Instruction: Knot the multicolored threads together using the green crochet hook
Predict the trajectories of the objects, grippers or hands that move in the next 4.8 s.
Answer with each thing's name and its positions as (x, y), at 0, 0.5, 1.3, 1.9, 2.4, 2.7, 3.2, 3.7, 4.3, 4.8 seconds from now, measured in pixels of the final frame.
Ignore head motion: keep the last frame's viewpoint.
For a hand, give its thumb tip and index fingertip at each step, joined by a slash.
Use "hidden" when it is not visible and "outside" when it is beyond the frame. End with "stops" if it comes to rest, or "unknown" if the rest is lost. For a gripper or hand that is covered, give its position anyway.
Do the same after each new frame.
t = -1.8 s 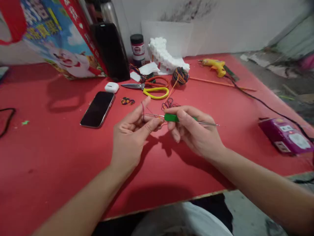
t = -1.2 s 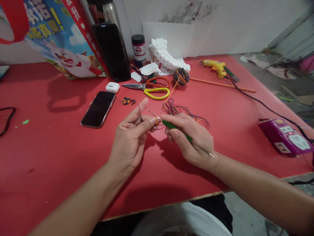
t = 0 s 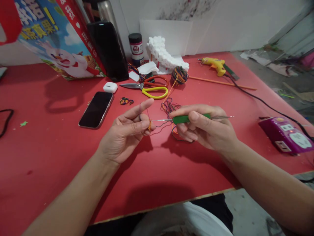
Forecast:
green crochet hook: (189, 119) (178, 118) (179, 118) (178, 118) (178, 118) (178, 118) (186, 121) (187, 127) (180, 143) (179, 139)
multicolored knotted thread: (150, 127) (156, 125) (154, 123) (156, 126) (157, 123) (157, 124) (158, 129) (156, 128) (153, 121) (152, 121)
left hand: (154, 124)/(153, 102) (159, 121)/(155, 108) (156, 120)/(157, 110) (161, 124)/(158, 113) (165, 126)/(163, 112) (165, 126)/(162, 114) (170, 135)/(169, 123) (164, 131)/(163, 119) (161, 122)/(152, 108) (160, 121)/(155, 107)
right hand: (188, 114)/(173, 116) (176, 113)/(164, 114) (178, 112)/(166, 114) (177, 113)/(166, 115) (176, 112)/(165, 113) (176, 112)/(165, 113) (176, 120)/(171, 125) (176, 124)/(166, 130) (163, 136)/(156, 125) (165, 134)/(155, 125)

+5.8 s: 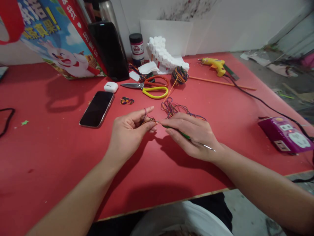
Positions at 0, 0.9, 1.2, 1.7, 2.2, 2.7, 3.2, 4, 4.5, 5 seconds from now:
green crochet hook: (182, 134) (181, 137) (179, 142) (184, 130) (189, 120) (188, 117) (179, 115) (178, 116) (179, 116) (177, 128)
multicolored knotted thread: (153, 121) (152, 120) (152, 120) (152, 122) (158, 129) (162, 130) (156, 122) (154, 121) (158, 122) (157, 122)
left hand: (163, 121)/(155, 106) (158, 119)/(152, 99) (157, 120)/(153, 99) (157, 123)/(154, 101) (163, 129)/(165, 110) (169, 129)/(167, 110) (162, 122)/(158, 104) (164, 122)/(157, 100) (158, 118)/(155, 100) (160, 118)/(154, 101)
right hand: (167, 132)/(157, 126) (166, 133)/(158, 124) (165, 133)/(156, 124) (172, 127)/(160, 127) (177, 118)/(173, 124) (180, 115)/(172, 121) (175, 109)/(167, 113) (176, 110)/(168, 113) (177, 109)/(167, 111) (171, 124)/(160, 116)

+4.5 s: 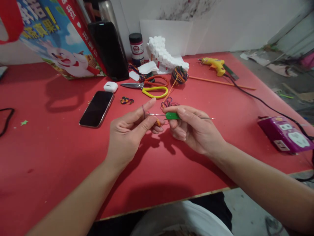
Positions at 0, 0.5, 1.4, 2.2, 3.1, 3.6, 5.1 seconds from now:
green crochet hook: (178, 116) (176, 128) (180, 124) (184, 119) (179, 113) (175, 117) (190, 106)
multicolored knotted thread: (158, 122) (157, 122) (146, 122) (149, 127) (159, 124) (157, 124) (149, 122)
left hand: (157, 118)/(155, 99) (160, 118)/(153, 101) (149, 120)/(149, 98) (153, 128)/(160, 105) (162, 119)/(159, 117) (159, 122)/(152, 121) (151, 119)/(147, 112)
right hand: (177, 109)/(166, 111) (170, 124)/(160, 115) (174, 122)/(162, 116) (184, 113)/(171, 118) (171, 113)/(166, 112) (165, 117)/(159, 116) (184, 100)/(179, 105)

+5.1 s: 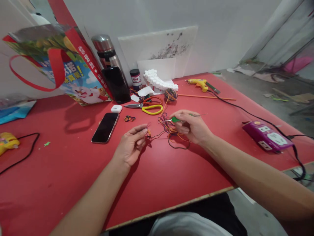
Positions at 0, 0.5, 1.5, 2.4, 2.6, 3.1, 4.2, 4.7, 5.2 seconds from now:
multicolored knotted thread: (149, 134) (148, 132) (157, 136) (156, 134) (158, 135) (157, 134) (158, 136) (158, 139) (159, 138)
left hand: (151, 132)/(147, 127) (149, 131)/(144, 126) (159, 134)/(155, 131) (159, 134)/(153, 131) (162, 136)/(156, 132) (161, 136)/(155, 131) (163, 135)/(156, 133) (163, 137)/(156, 137) (163, 136)/(156, 137)
right hand: (174, 115)/(171, 119) (184, 116)/(175, 112) (156, 138)/(160, 138) (154, 137)/(161, 137) (157, 137)/(164, 138) (158, 136)/(160, 134) (157, 138)/(160, 139) (156, 140)/(161, 137) (157, 137)/(162, 136)

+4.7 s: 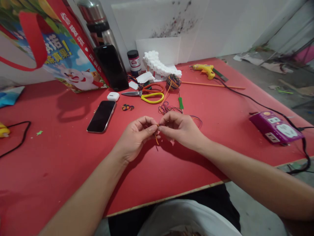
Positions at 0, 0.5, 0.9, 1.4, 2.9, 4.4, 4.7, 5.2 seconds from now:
left hand: (163, 126)/(155, 127) (164, 126)/(156, 126) (165, 126)/(160, 126) (163, 124)/(157, 127) (160, 128)/(156, 119) (160, 124)/(155, 129) stops
right hand: (155, 130)/(161, 127) (156, 127)/(162, 126) (164, 125)/(163, 129) (162, 127)/(161, 128) (160, 125)/(163, 124) (160, 126)/(165, 128) (159, 126)/(166, 127) (158, 134)/(162, 129)

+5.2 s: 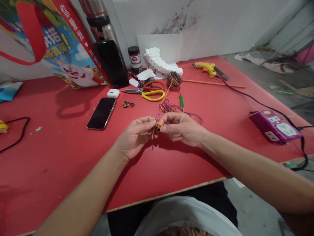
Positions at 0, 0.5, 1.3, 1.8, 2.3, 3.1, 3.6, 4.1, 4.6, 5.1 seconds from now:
multicolored knotted thread: (158, 126) (157, 121) (160, 118) (162, 120) (160, 122) (161, 122) (162, 127) (158, 123) stops
left hand: (161, 121)/(157, 125) (152, 108)/(154, 118) (159, 117)/(157, 122) (147, 113)/(149, 122) (155, 121)/(159, 127) (153, 122)/(152, 128) (162, 128)/(158, 127) (159, 121)/(153, 125) stops
right hand: (159, 131)/(163, 126) (157, 124)/(163, 124) (161, 115)/(166, 121) (161, 114)/(166, 124) (161, 113)/(166, 124) (160, 112)/(167, 125) (155, 131)/(164, 132) (155, 124)/(161, 128) (159, 126)/(161, 127) (162, 125)/(163, 128)

